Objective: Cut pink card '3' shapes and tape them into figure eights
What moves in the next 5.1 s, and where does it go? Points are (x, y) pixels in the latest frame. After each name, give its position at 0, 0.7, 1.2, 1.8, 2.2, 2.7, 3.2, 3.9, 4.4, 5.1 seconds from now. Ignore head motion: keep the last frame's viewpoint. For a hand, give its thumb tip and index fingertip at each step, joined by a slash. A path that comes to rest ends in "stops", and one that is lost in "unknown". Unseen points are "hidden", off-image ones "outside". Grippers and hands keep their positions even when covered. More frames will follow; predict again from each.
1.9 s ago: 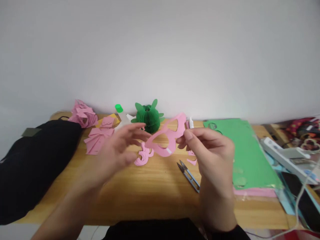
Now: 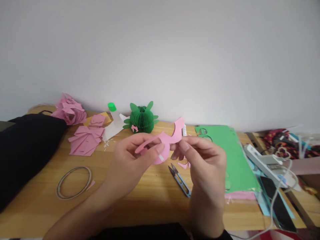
pink card '3' shapes taped together: (165, 141) (163, 133) (171, 127) (186, 124) (191, 127) (193, 127) (193, 128) (200, 130) stops
left hand: (162, 145)/(162, 150) (160, 135)/(160, 141) (165, 138)/(162, 138) (163, 137)/(172, 136) (166, 139)/(176, 135) (165, 140)/(174, 136) (161, 141)/(172, 136) (164, 140)/(176, 138) (164, 143)/(172, 136) (162, 143)/(173, 137)
right hand: (178, 143)/(179, 142) (167, 151)/(167, 147) (171, 145)/(171, 146) (174, 145)/(171, 145) (175, 149)/(172, 147) (175, 151)/(172, 148) (177, 148)/(174, 149) (179, 152)/(179, 150) stops

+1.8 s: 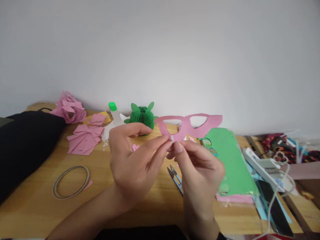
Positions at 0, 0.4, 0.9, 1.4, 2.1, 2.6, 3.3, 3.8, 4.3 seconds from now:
pink card '3' shapes taped together: (187, 125) (192, 129) (194, 129) (194, 130) (201, 132) (201, 134) (201, 133) (202, 136) (202, 136)
left hand: (164, 139)/(173, 137) (167, 141)/(177, 137) (166, 141)/(175, 138) (162, 142)/(173, 138) (165, 141)/(177, 139) (165, 144)/(173, 138) (163, 144)/(174, 138) (162, 144)/(174, 140) (166, 144)/(176, 143)
right hand: (174, 147)/(172, 147) (176, 150)/(173, 148) (175, 152)/(173, 150) (178, 150)/(175, 150) (179, 153)/(180, 151) (179, 153)/(178, 150) (178, 154)/(178, 150) stops

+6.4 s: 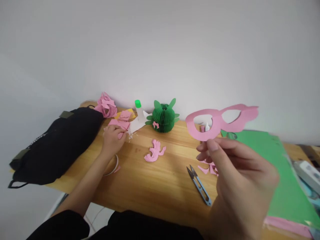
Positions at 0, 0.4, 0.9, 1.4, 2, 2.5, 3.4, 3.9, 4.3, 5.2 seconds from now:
pink card '3' shapes taped together: (219, 121) (214, 118) (187, 136) (181, 146) (179, 147) (177, 139) (175, 139) (176, 143) (177, 138) (191, 130)
left hand: (125, 131)/(125, 134) (127, 131)/(126, 134) (148, 121)/(157, 127) (183, 132)/(182, 145) (187, 135)/(181, 146) (182, 128)/(177, 139) (178, 129)/(174, 139) (186, 135)/(181, 141) (185, 128)/(180, 138) (186, 140)/(188, 125)
right hand: (207, 143)/(207, 144) (206, 137)/(204, 141) (191, 148)/(191, 153) (190, 156)/(191, 163) (189, 154)/(189, 163) (175, 149)/(177, 157) (177, 150)/(179, 161) (177, 150)/(179, 163) (186, 155)/(177, 156) (184, 151)/(186, 148)

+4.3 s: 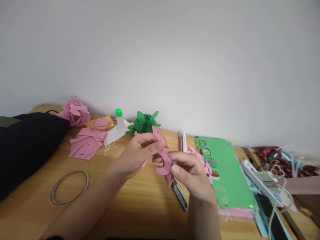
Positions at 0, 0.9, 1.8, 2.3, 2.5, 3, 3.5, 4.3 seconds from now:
pink card '3' shapes taped together: (162, 151) (174, 143) (172, 141) (173, 144) (174, 145) (175, 146) (168, 142) (168, 229)
left hand: (169, 142)/(164, 150) (170, 153)/(171, 138) (170, 153)/(169, 135) (171, 158)/(172, 140) (171, 162)/(175, 144) (173, 164)/(177, 144) (172, 159)/(169, 139) outside/(165, 225)
right hand: (171, 168)/(162, 169) (169, 163)/(169, 160) (176, 163)/(174, 155) (189, 163)/(181, 157) (193, 163)/(183, 157) (194, 161)/(184, 158) (182, 157)/(175, 153) outside

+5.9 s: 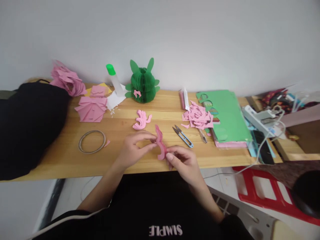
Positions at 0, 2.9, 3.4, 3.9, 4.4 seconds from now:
pink card '3' shapes taped together: (161, 143) (159, 133) stops
thin roll of white tape: (93, 142) (94, 143) (142, 143) (169, 150) (168, 152)
left hand: (157, 144)/(156, 142) (100, 147)/(99, 146) (143, 159)/(140, 158) (167, 164)/(174, 151) (168, 162)/(168, 148)

